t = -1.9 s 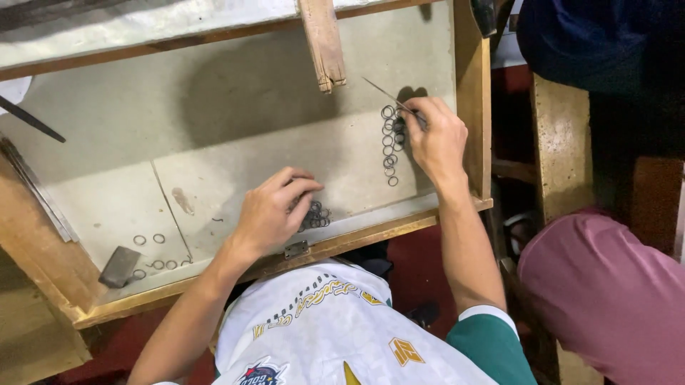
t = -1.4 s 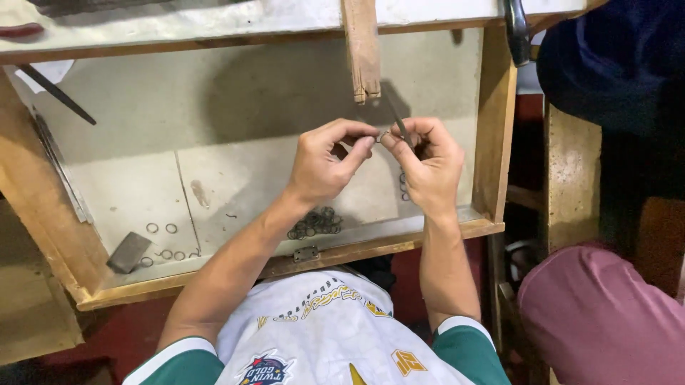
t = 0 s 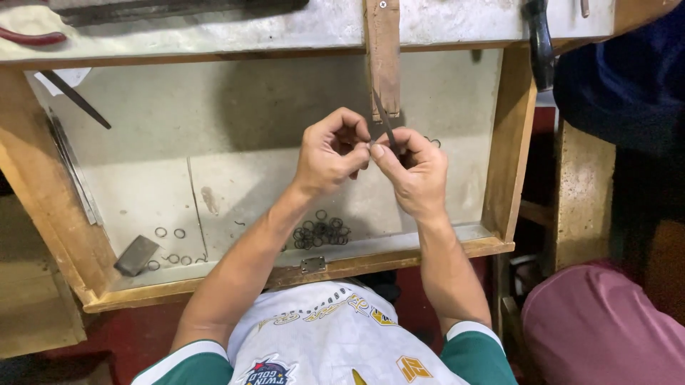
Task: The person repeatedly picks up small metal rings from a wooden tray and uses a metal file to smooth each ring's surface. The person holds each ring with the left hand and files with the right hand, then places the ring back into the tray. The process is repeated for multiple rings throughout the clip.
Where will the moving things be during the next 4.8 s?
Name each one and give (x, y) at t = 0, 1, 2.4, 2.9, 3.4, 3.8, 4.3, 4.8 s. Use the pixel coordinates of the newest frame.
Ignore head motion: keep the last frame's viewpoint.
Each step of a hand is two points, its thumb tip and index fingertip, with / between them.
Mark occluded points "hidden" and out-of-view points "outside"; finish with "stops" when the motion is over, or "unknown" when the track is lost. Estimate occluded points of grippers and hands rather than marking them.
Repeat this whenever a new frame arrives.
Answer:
slim metal needle file: (387, 126) (399, 145) (409, 150) (402, 147) (375, 116) (386, 126) (413, 144) (405, 145)
small dark metal ring: (371, 144) (379, 131) stops
left hand: (368, 147)/(368, 138) (378, 132)/(374, 127) (379, 129)/(372, 125) (381, 131)/(374, 124) (379, 131)/(373, 126) (379, 131)/(373, 124) (380, 129)/(372, 122) (379, 131)/(373, 128)
right hand: (372, 145)/(377, 143) (415, 161)/(407, 153) (422, 165)/(416, 156) (420, 163)/(410, 153) (400, 134)/(390, 128) (405, 140)/(396, 132) (430, 158)/(421, 150) (424, 156)/(416, 149)

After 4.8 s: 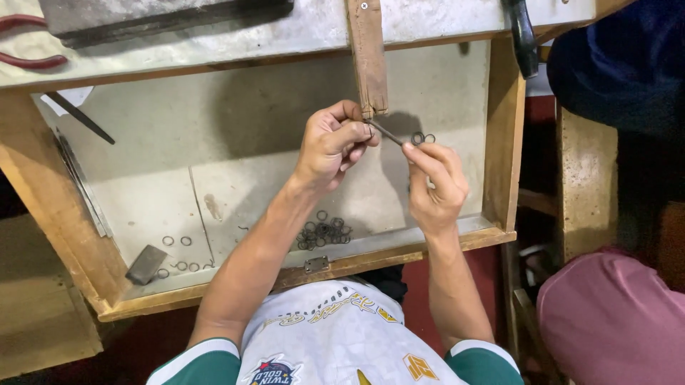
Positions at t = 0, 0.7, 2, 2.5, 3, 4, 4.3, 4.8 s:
slim metal needle file: (395, 140) (364, 113) (401, 145) (400, 141) (404, 141) (390, 145) (382, 134) (395, 146)
small dark metal ring: (368, 129) (370, 129) (368, 143) (367, 141) (368, 130) stops
left hand: (368, 129)/(363, 126) (370, 129)/(365, 123) (366, 143)/(361, 134) (367, 143)/(361, 136) (369, 129)/(365, 125) stops
right hand: (414, 150)/(405, 144) (389, 130)/(378, 122) (370, 151)/(378, 151) (371, 149)/(378, 149) (388, 155)/(388, 144) (404, 157)/(396, 151) (394, 146)/(386, 140) (410, 155)/(402, 150)

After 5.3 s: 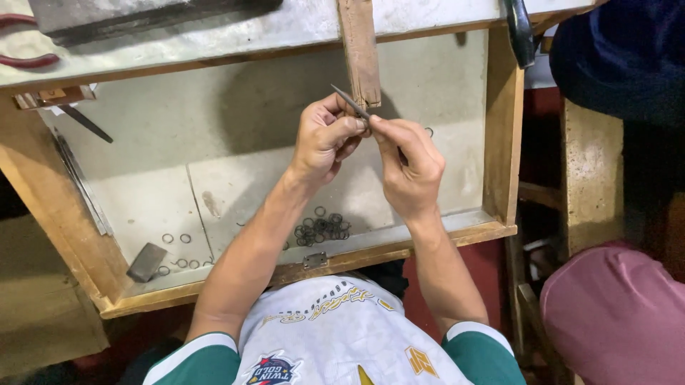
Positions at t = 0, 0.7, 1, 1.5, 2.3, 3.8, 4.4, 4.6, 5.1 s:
slim metal needle file: (360, 110) (356, 110) (400, 131) (386, 136) (387, 135) (426, 121) (394, 180) (397, 190) (392, 208)
small dark metal ring: hidden hidden hidden hidden hidden hidden (376, 177) (372, 186) (371, 197)
left hand: (364, 123)/(359, 120) (364, 121)/(355, 118) (362, 120)/(354, 116) (361, 120)/(354, 115) (366, 121)/(358, 122) (330, 212)/(340, 206) (371, 177)/(380, 162) (366, 182)/(373, 173) (365, 197)/(373, 184)
right hand: (378, 124)/(371, 118) (385, 124)/(369, 119) (423, 146)/(409, 140) (403, 147)/(391, 142) (401, 145)/(393, 141) (431, 134)/(431, 123) (377, 171)/(382, 168) (381, 178)/(383, 171) (366, 200)/(378, 200)

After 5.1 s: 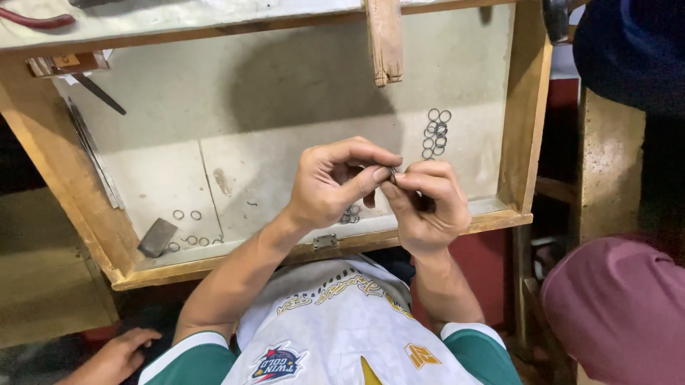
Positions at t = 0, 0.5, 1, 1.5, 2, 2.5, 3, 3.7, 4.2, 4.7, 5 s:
slim metal needle file: (412, 187) (410, 188) (429, 150) (426, 154) (420, 146) (425, 157) (421, 125) (430, 133) (413, 119) (390, 91) (409, 118)
small dark metal ring: (392, 174) (387, 172) (397, 162) (396, 164) (388, 151) (387, 155) (383, 105) (384, 100) stops
left hand: (386, 173)/(395, 160) (383, 169)/(380, 156) (392, 172)/(383, 150) (396, 175)/(381, 151) (384, 150)/(386, 141) (382, 156)/(378, 144) (382, 103)/(379, 98) (383, 99)/(381, 94) stops
right hand: (385, 178)/(398, 178) (379, 179)/(394, 177) (408, 166)/(404, 159) (410, 166)/(403, 163) (399, 161)/(396, 157) (385, 164)/(398, 163) (403, 136)/(407, 129) (433, 151)/(424, 130) (420, 135)/(422, 132) (407, 109)/(401, 103) (424, 136)/(418, 132)

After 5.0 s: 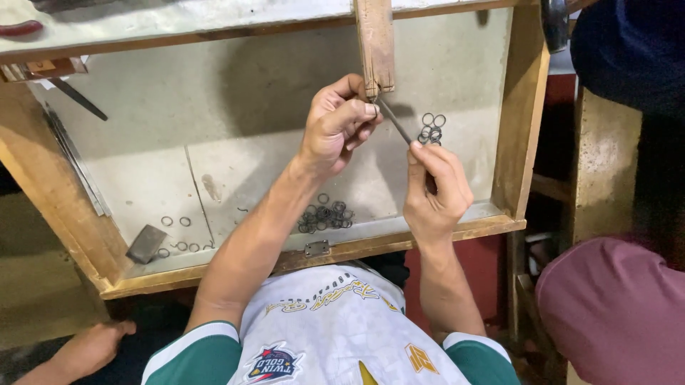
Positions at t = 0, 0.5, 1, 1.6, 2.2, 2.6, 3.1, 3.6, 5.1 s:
slim metal needle file: (401, 130) (389, 116) (376, 95) (386, 111) (414, 132) (369, 93) (418, 129) (401, 120) (415, 132)
small dark metal ring: (375, 109) (373, 110) (376, 111) (374, 111) (376, 109) (373, 110) (374, 115) (378, 137) (374, 110)
left hand: (373, 108)/(368, 103) (374, 108)/(369, 103) (373, 109)/(361, 107) (373, 109)/(368, 105) (374, 107)/(364, 102) (371, 108)/(365, 105) (375, 114)/(369, 102) (374, 137)/(377, 125) (372, 108)/(371, 102)
right hand: (417, 148)/(411, 145) (402, 130)/(399, 126) (393, 120)/(396, 111) (400, 124)/(393, 119) (429, 149)/(421, 141) (392, 107)/(384, 105) (425, 137)/(429, 127) (384, 134)/(383, 134) (405, 135)/(407, 133)

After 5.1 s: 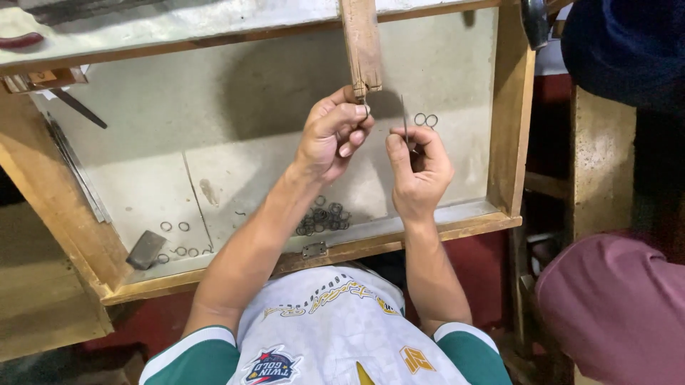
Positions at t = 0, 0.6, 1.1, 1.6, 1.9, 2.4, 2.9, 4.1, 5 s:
slim metal needle file: (406, 130) (402, 131) (365, 97) (383, 122) (360, 94) (363, 98) (398, 121) (427, 107) (411, 144)
left hand: (364, 109)/(362, 103) (361, 109)/(359, 105) (361, 109)/(359, 105) (363, 108)/(356, 104) (364, 108)/(358, 103) (363, 107)/(356, 105) (360, 109)/(358, 104) (331, 214)/(345, 212) (380, 155)/(386, 149)
right hand: (396, 134)/(398, 131) (415, 148)/(423, 133) (388, 114)/(382, 109) (400, 136)/(395, 131) (383, 112)/(377, 107) (388, 116)/(380, 110) (414, 134)/(409, 129) (434, 124)/(438, 115) (398, 153)/(403, 142)

